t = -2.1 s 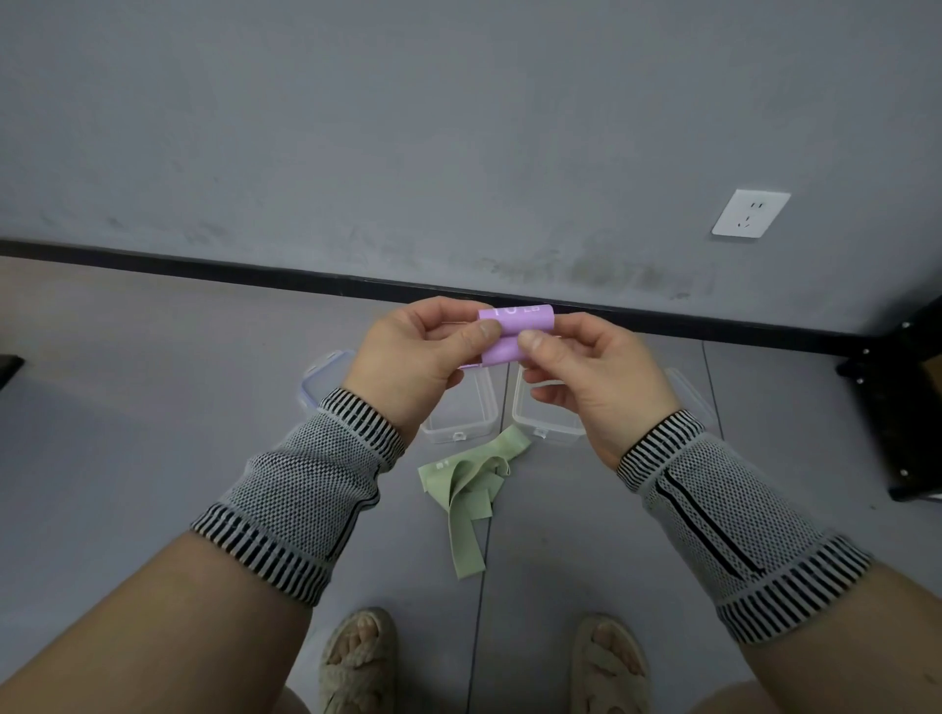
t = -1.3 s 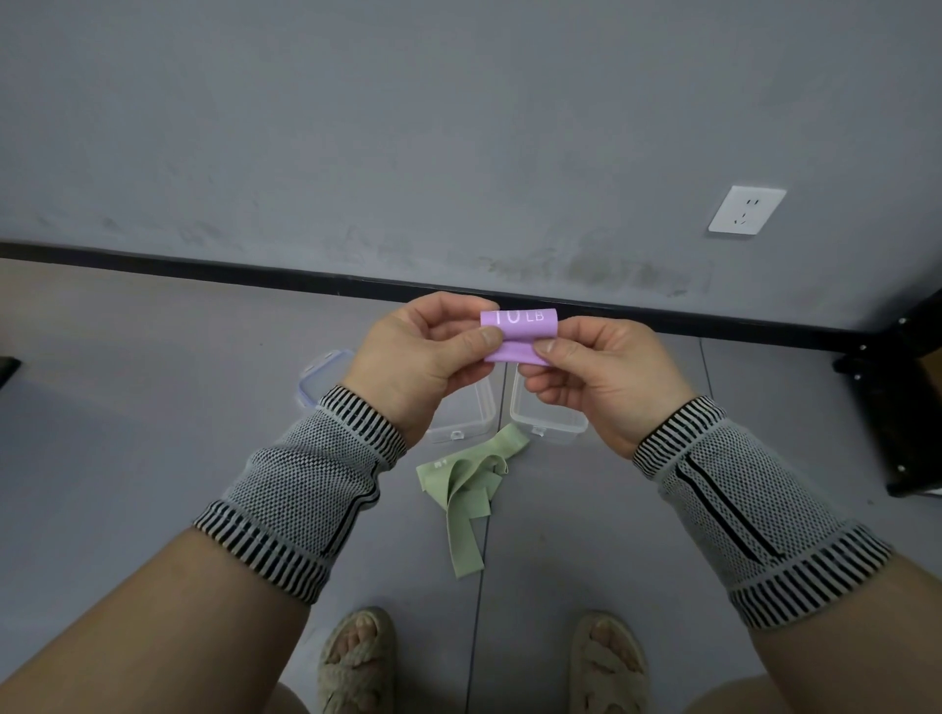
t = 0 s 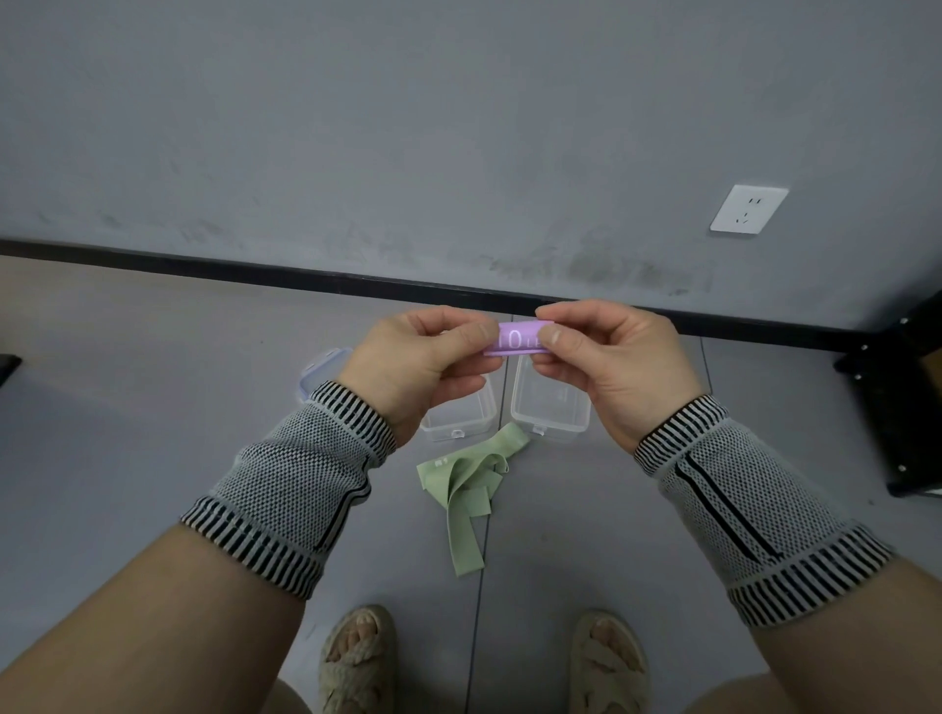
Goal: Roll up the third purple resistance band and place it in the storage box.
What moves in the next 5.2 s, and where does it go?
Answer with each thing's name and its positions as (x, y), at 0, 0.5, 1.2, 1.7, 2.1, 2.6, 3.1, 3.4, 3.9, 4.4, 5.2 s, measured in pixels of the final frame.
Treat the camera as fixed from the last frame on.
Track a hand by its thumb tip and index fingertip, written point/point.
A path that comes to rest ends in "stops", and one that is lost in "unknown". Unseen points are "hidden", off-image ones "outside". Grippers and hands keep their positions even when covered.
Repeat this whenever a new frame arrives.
purple resistance band: (518, 337) (510, 347) (508, 314) (466, 349) (465, 361) stops
left hand: (495, 328)/(498, 323) (487, 341)/(482, 336) (489, 315)/(486, 316) (457, 357)/(454, 358) (458, 368)/(457, 368) (459, 363)/(457, 365) (459, 361)/(457, 368) (457, 364)/(456, 362) (458, 366)/(458, 362) (459, 364)/(455, 353) (459, 366)/(450, 348)
right hand: (540, 334)/(537, 316) (532, 343)/(529, 340) (521, 311)/(528, 313) (481, 349)/(479, 350) (483, 354)/(483, 350) (483, 355)/(482, 342) (472, 350)/(480, 341) (472, 355)/(480, 340) stops

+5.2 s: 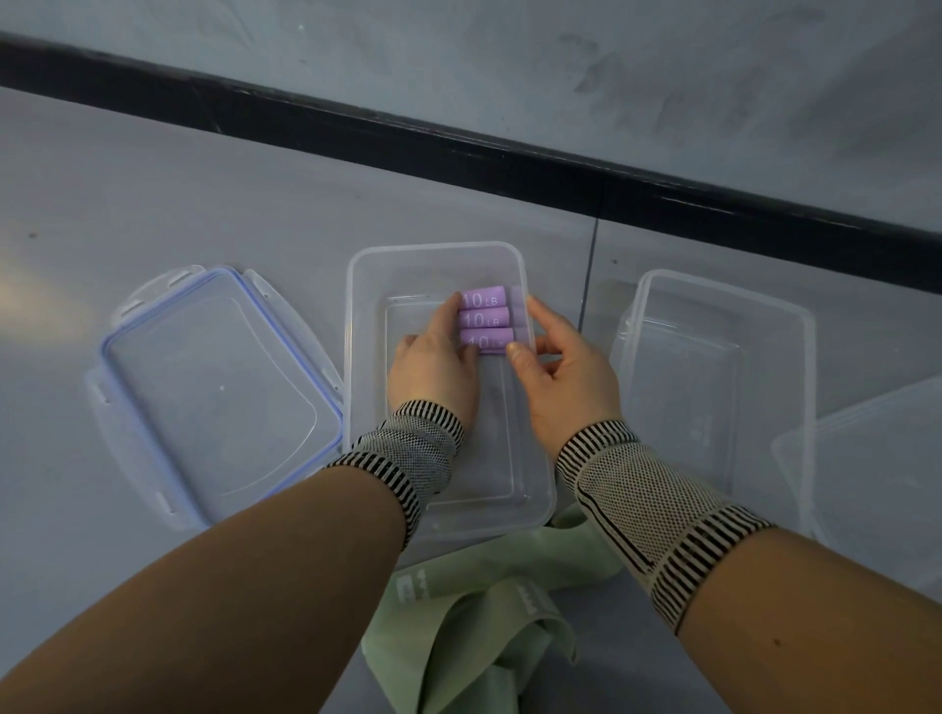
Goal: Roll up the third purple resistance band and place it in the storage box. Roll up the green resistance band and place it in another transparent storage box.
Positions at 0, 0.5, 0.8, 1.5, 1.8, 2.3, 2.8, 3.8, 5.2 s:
purple resistance band: (487, 340) (487, 338) (487, 337) (488, 339) (488, 338) (488, 337) (485, 339) (492, 381) (492, 381)
green resistance band: (471, 637) (471, 637) (471, 637) (471, 637) (471, 637) (471, 637) (471, 637) (471, 637) (481, 660)
left hand: (470, 335)/(453, 290) (473, 335)/(463, 293) (475, 336)/(461, 292) (482, 338)/(462, 289) (481, 336)/(462, 291) (481, 336)/(462, 288) (486, 338)/(455, 282) (560, 597)/(571, 545) outside
right hand: (513, 338)/(529, 287) (511, 338)/(529, 288) (509, 339)/(527, 289) (507, 336)/(527, 287) (507, 338)/(527, 289) (508, 337)/(528, 288) (504, 333)/(539, 286) (596, 602)/(596, 534) outside

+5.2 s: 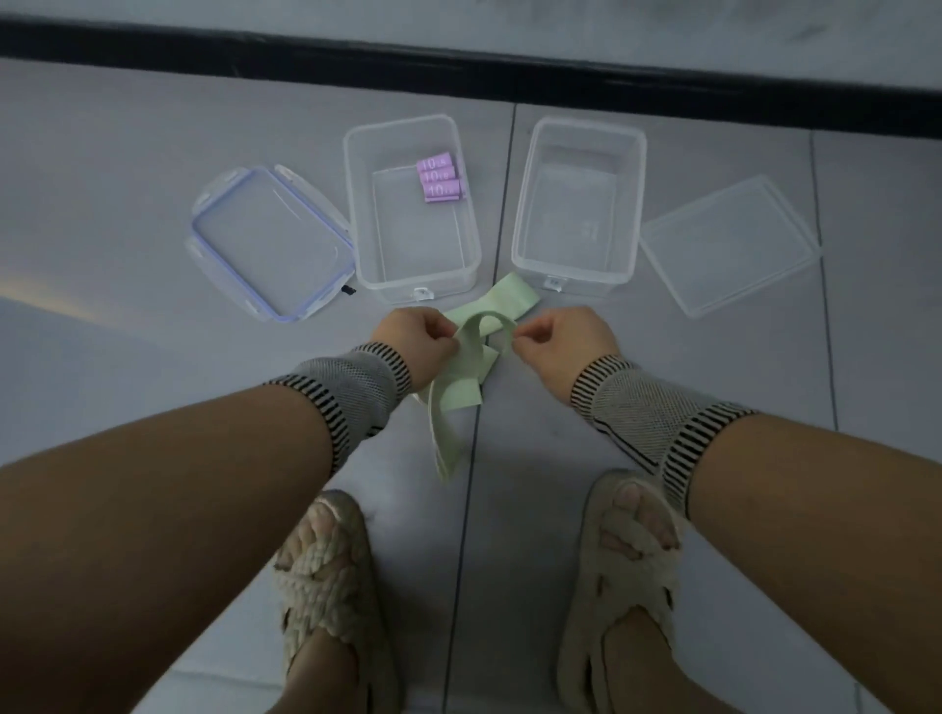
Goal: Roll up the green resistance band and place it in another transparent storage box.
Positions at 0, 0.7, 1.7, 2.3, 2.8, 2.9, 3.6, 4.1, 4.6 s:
green resistance band: (456, 368) (463, 333) (502, 312) (515, 342) (515, 329) (490, 326) (502, 330) (481, 350) (490, 358)
left hand: (455, 341)/(458, 344) (423, 250)/(404, 178) unknown

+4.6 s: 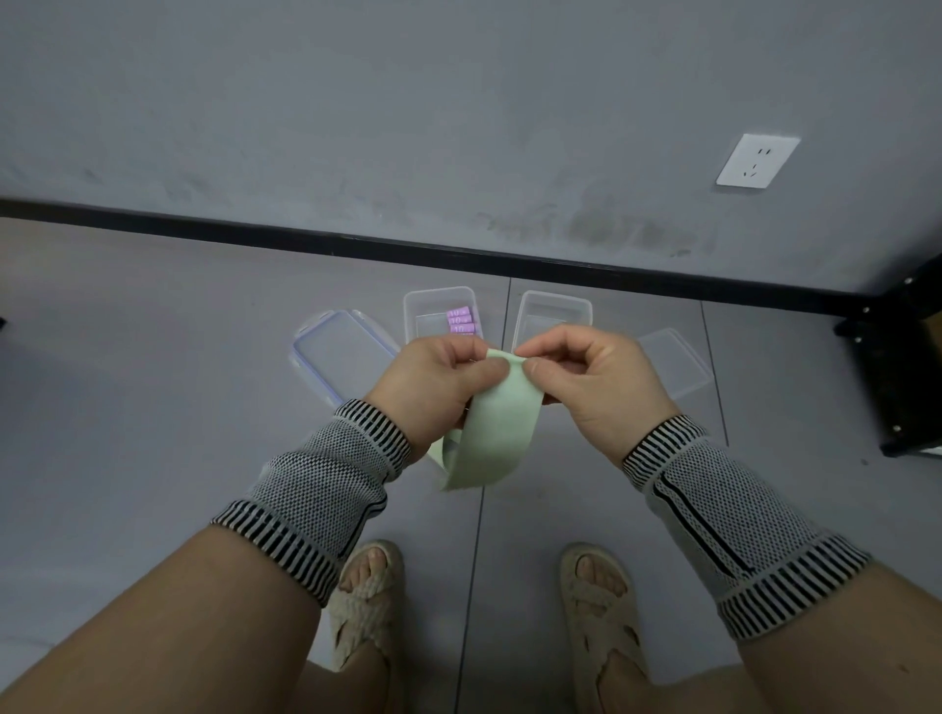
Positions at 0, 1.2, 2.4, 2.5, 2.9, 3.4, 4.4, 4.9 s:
green resistance band: (499, 421) (502, 427) (515, 428) (511, 423) (518, 421) (509, 411) (531, 411) (513, 390)
left hand: (508, 364)/(507, 377) (508, 357)/(512, 371) (511, 375)/(520, 359) (509, 373)/(519, 358) (505, 361)/(513, 352) (512, 354)/(512, 353) (514, 356)/(510, 340) (507, 351)/(507, 336)
right hand: (523, 363)/(514, 358) (528, 360)/(528, 369) (520, 372)/(523, 360) (519, 364)/(520, 356) (527, 358)/(528, 362) (529, 358)/(533, 355) (538, 349)/(542, 348) (536, 355)/(546, 340)

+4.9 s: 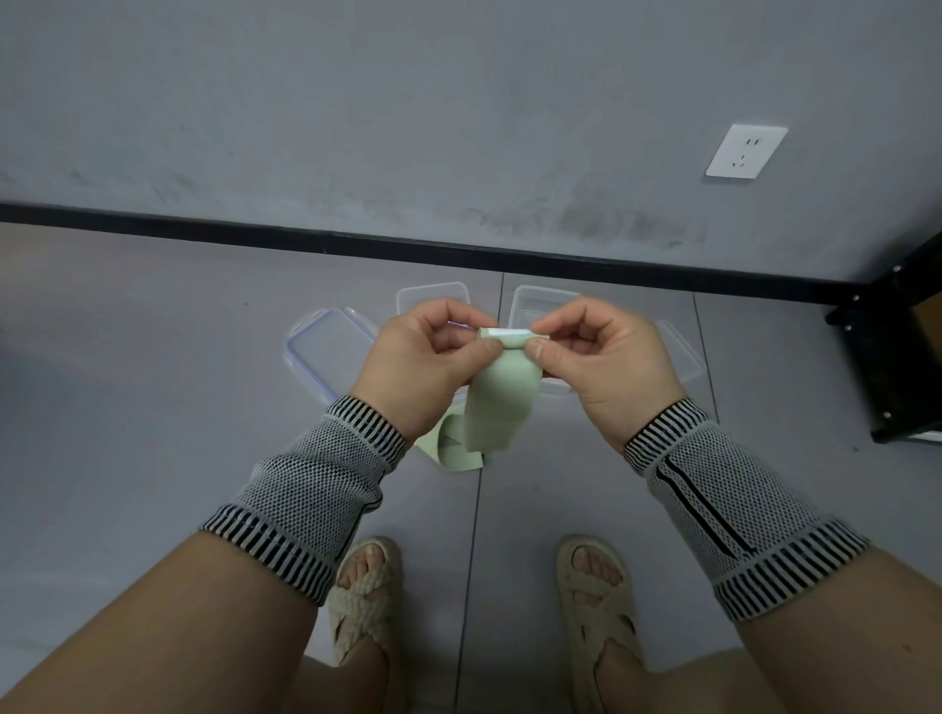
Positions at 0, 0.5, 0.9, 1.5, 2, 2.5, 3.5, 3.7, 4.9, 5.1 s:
green resistance band: (502, 384) (507, 389) (510, 392) (490, 387) (494, 397) (509, 401) (498, 400) (507, 421) (522, 402) (522, 410)
left hand: (496, 345)/(495, 330) (493, 342)/(496, 327) (498, 343)/(500, 333) (479, 336)/(502, 329) (494, 332)/(500, 357) (500, 342)/(506, 342) (502, 350)/(504, 350) (505, 352)/(507, 352) (512, 355)/(514, 335) (518, 345)/(516, 348)
right hand: (524, 349)/(533, 333) (528, 340)/(531, 329) (524, 349)/(533, 331) (524, 340)/(517, 331) (523, 353)/(523, 334) (530, 335)/(524, 327) (522, 344)/(518, 344) (517, 352)/(518, 350) (518, 351)/(524, 344) (520, 355)/(529, 343)

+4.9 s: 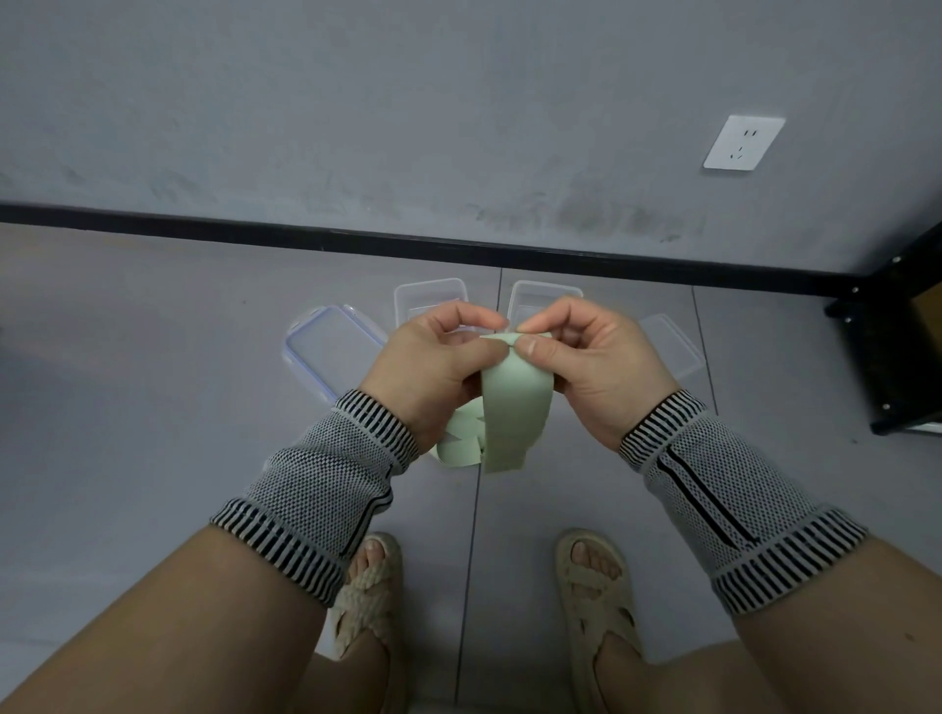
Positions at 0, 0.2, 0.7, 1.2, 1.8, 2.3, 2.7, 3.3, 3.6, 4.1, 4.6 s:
green resistance band: (515, 396) (516, 404) (497, 391) (507, 400) (507, 381) (504, 362) (515, 373) (525, 374) (499, 363) (518, 366) (485, 383)
left hand: (505, 350)/(507, 329) (511, 340)/(509, 342) (507, 351)/(498, 331) (499, 337)/(499, 337) (491, 340)/(484, 317) (494, 325)/(490, 315) (497, 329)/(505, 318) (501, 333)/(504, 316) (490, 329)/(496, 315) (495, 328)/(491, 319) (485, 347)/(492, 319)
right hand: (511, 345)/(516, 338) (513, 349)/(522, 338) (519, 331)/(516, 342) (519, 337)/(525, 330) (523, 330)/(524, 322) (528, 320)/(535, 305) (524, 320)/(520, 310) (527, 320)/(534, 314) (523, 331)/(526, 313) (528, 322)/(535, 313) (491, 410)/(486, 325)

